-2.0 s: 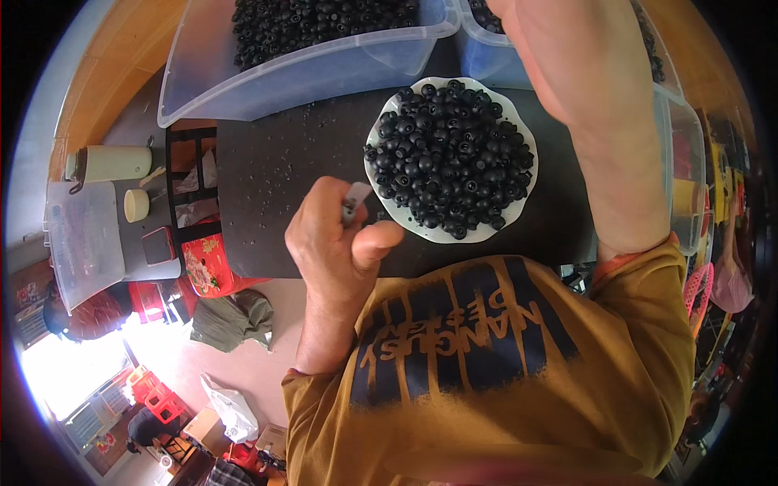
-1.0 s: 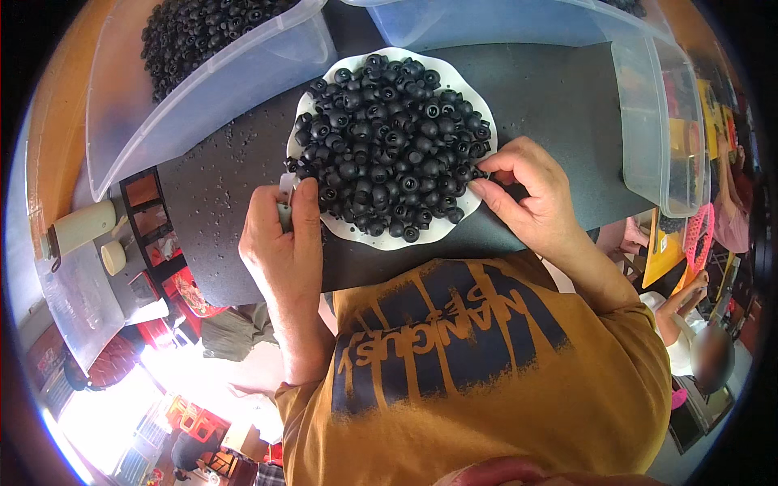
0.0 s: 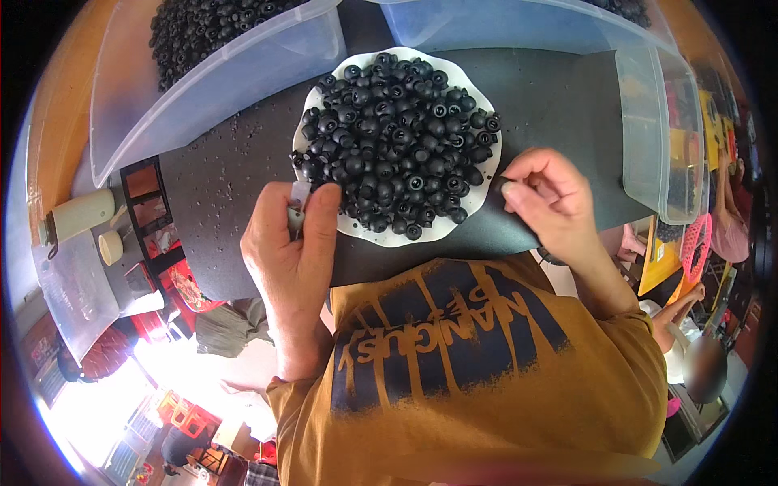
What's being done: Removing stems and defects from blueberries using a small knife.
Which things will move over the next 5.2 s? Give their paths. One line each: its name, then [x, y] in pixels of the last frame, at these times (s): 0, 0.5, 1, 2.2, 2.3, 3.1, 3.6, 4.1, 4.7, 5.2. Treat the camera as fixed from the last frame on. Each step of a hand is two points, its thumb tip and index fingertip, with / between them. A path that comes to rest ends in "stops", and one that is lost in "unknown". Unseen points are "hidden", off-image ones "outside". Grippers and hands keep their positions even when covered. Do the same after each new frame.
small utility knife: [297, 207] [385, 247] [382, 238] [384, 234] [390, 236] [381, 230] [393, 237] [346, 243] [346, 234] [358, 244]
black berry-like piece: [502, 186] [411, 233] [400, 233] [400, 231] [403, 233] [393, 233] [394, 224] hidden hidden hidden
left hand: [327, 188]/[307, 210] [437, 290]/[388, 239] [450, 265]/[381, 227] [445, 254]/[375, 229] [451, 253]/[374, 230] [442, 256]/[363, 229] [446, 247]/[370, 227] [402, 256]/[340, 251] [373, 226]/[342, 240] [388, 237]/[358, 250]
right hand: [509, 189]/[510, 178] [434, 220]/[417, 212] [428, 202]/[402, 216] [423, 196]/[401, 216] [425, 196]/[403, 216] [419, 193]/[396, 218] [421, 187]/[401, 206] [369, 27]/[313, 61] [514, 134]/[509, 109] [502, 134]/[494, 114]

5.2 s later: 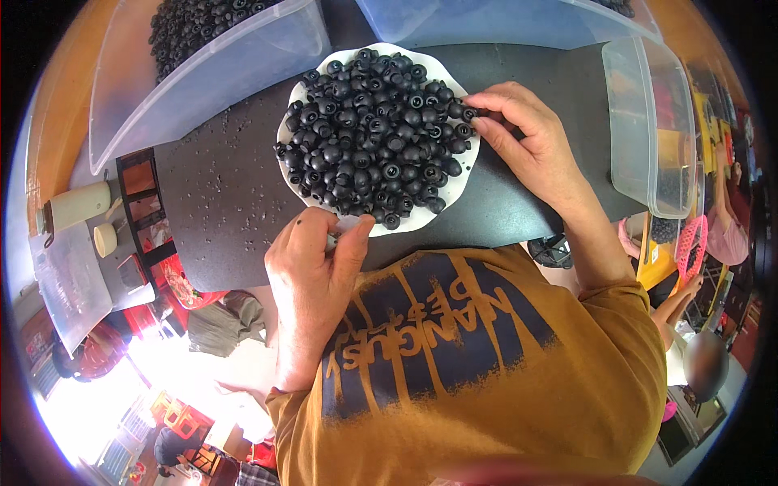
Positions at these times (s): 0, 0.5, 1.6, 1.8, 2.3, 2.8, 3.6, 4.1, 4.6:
small utility knife: [337, 231] [350, 225] [385, 238] [389, 237] [395, 239] [397, 238] [403, 238] stops
left hand: [366, 225]/[336, 237] [378, 218]/[349, 230] [404, 237]/[373, 242] [408, 237]/[376, 239] [412, 241]/[381, 241] [413, 243]/[384, 239] [419, 242]/[388, 239] stops

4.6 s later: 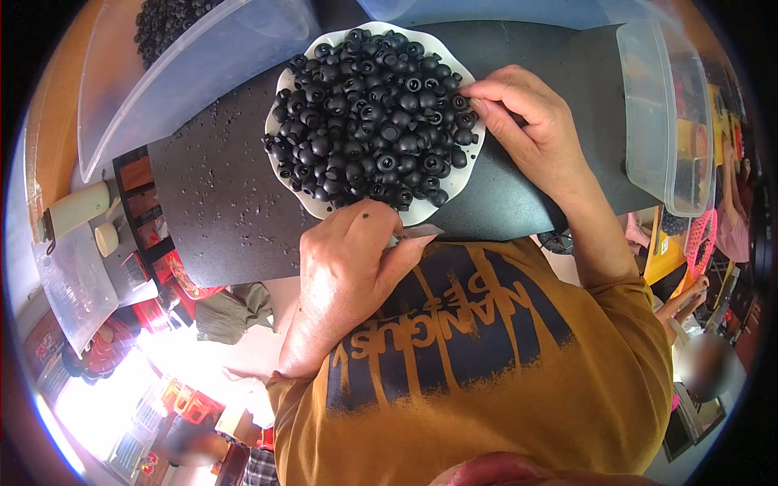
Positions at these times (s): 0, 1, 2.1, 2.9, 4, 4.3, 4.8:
small utility knife: [405, 234] [405, 244] [364, 236] [368, 224] [383, 243] [357, 235] [370, 235]
black berry-like piece: [461, 102] [461, 103] [458, 149] [376, 234] [371, 234] [373, 241] [374, 240]
left hand: [425, 239]/[388, 240] [422, 247]/[387, 246] [412, 245]/[362, 236] [423, 265]/[360, 224] [429, 257]/[351, 237] [418, 260]/[337, 236] [424, 259]/[342, 240]
right hand: [482, 105]/[472, 94] [481, 109]/[487, 100] [486, 152]/[461, 109] [388, 209]/[368, 206] [387, 203]/[389, 216] [383, 200]/[376, 218] [376, 199]/[378, 214]

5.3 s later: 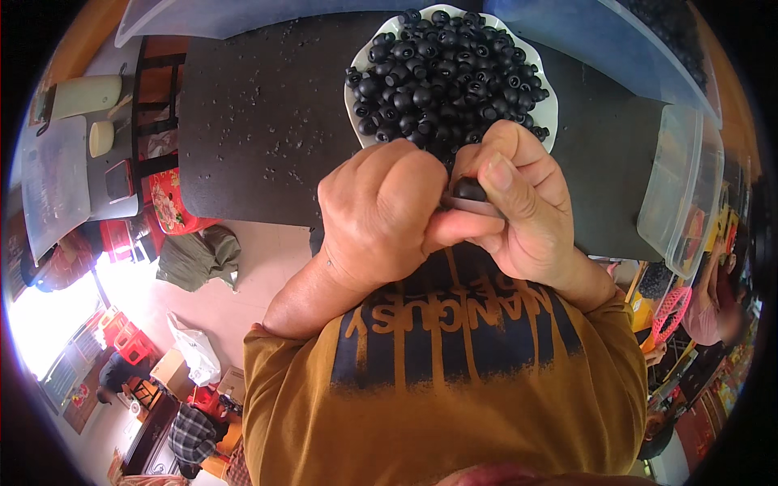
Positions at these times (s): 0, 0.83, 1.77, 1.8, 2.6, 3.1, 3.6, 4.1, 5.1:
small utility knife: [456, 203] [350, 192] [396, 192] [396, 192] [441, 189] [491, 171] stops
black berry-like piece: hidden hidden [544, 123] [544, 124] [587, 147] [518, 181] [512, 188] [511, 189] [508, 184]
left hand: [499, 233]/[417, 195] [402, 198]/[346, 197] [436, 195]/[391, 192] [436, 196]/[391, 193] [488, 205]/[432, 193] [533, 226]/[464, 174] [531, 233]/[459, 179] [533, 232]/[459, 183] [529, 219]/[454, 175]
right hand: [497, 157]/[486, 178] [567, 118]/[566, 98] [546, 140]/[554, 127] [546, 139]/[554, 126] [601, 153]/[589, 127] [557, 160]/[516, 162] [555, 168]/[520, 171] [549, 170]/[520, 173] [542, 164]/[513, 175]

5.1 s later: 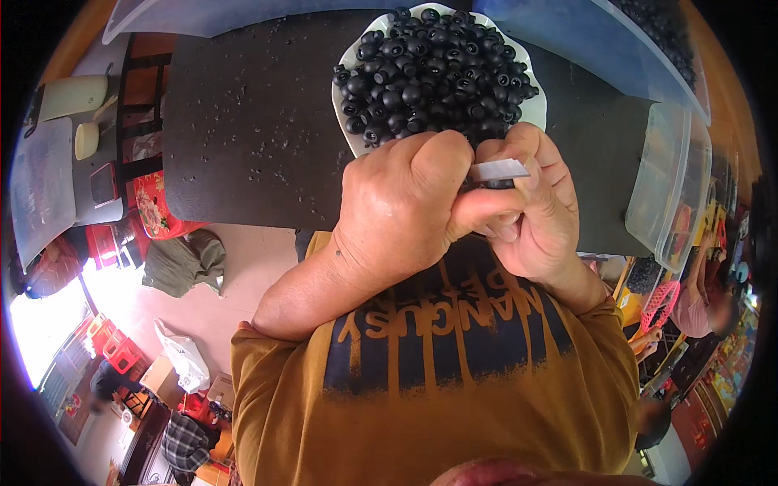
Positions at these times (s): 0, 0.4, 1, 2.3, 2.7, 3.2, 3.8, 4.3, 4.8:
small utility knife: [480, 173] [478, 179] [435, 204] [453, 201] [396, 198] [413, 194] [411, 198] [414, 197] [430, 203]
black berry-like piece: hidden hidden hidden [555, 160] [490, 179] [447, 199] [440, 205] [435, 204] [444, 188]
left hand: [520, 217]/[442, 174] [513, 211]/[438, 178] [483, 255]/[422, 209] [493, 227]/[444, 208] [450, 229]/[412, 198] [465, 253]/[414, 195] [462, 260]/[408, 199] [471, 244]/[392, 193] [477, 232]/[394, 200]

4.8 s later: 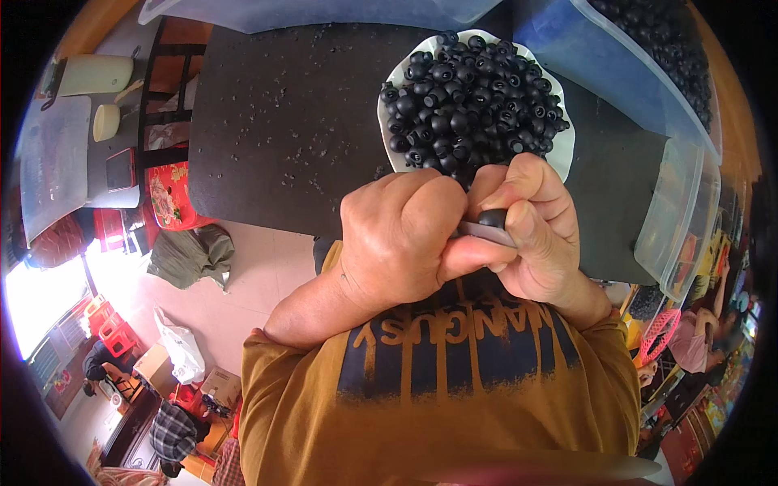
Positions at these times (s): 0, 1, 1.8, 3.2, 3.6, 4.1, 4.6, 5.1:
small utility knife: [472, 230] [425, 199] [442, 210] [442, 219] [406, 208] [447, 211] [238, 151] [228, 148]
black berry-like piece: hidden [519, 216] [547, 222] [489, 224] [470, 225] [486, 205] [345, 140] [270, 115]
left hand: [513, 260]/[437, 223] [474, 218]/[409, 202] [487, 225]/[431, 212] [503, 268]/[450, 225] [469, 254]/[425, 220] [460, 253]/[437, 212] [258, 152]/[240, 156] [247, 147]/[230, 142]
right hand: [517, 216]/[501, 211] [525, 232]/[542, 222] [547, 227]/[554, 217] [523, 227]/[497, 203] [519, 224]/[487, 212] [505, 221]/[492, 195] [528, 234]/[522, 207] [566, 208]/[569, 190]

